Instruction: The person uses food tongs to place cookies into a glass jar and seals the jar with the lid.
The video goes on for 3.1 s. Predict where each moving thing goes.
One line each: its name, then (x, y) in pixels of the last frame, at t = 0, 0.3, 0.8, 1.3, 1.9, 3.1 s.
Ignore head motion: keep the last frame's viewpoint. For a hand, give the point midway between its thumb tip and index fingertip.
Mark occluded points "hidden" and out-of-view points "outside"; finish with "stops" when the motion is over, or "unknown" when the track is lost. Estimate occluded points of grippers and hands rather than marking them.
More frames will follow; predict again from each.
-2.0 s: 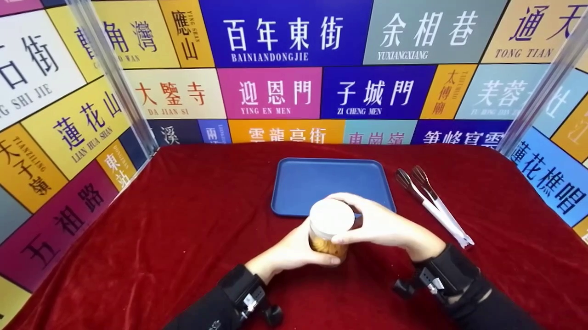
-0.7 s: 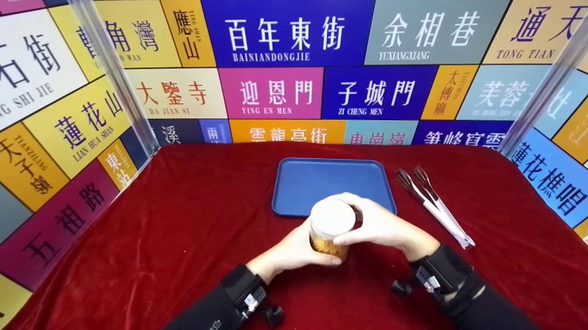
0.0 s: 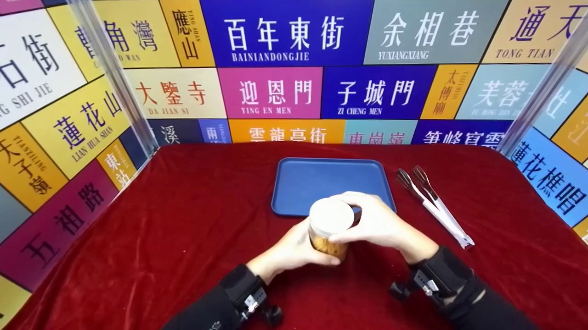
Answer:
clear cookie jar: (328, 240) (328, 240) (328, 240) (329, 240) (312, 218) (237, 171)
white jar lid: (331, 215) (331, 216) (331, 216) (331, 217) (312, 196) (233, 152)
left hand: (344, 235) (344, 235) (344, 236) (343, 236) (326, 212) (244, 165)
right hand: (332, 217) (332, 216) (334, 214) (357, 207) (357, 196) unknown

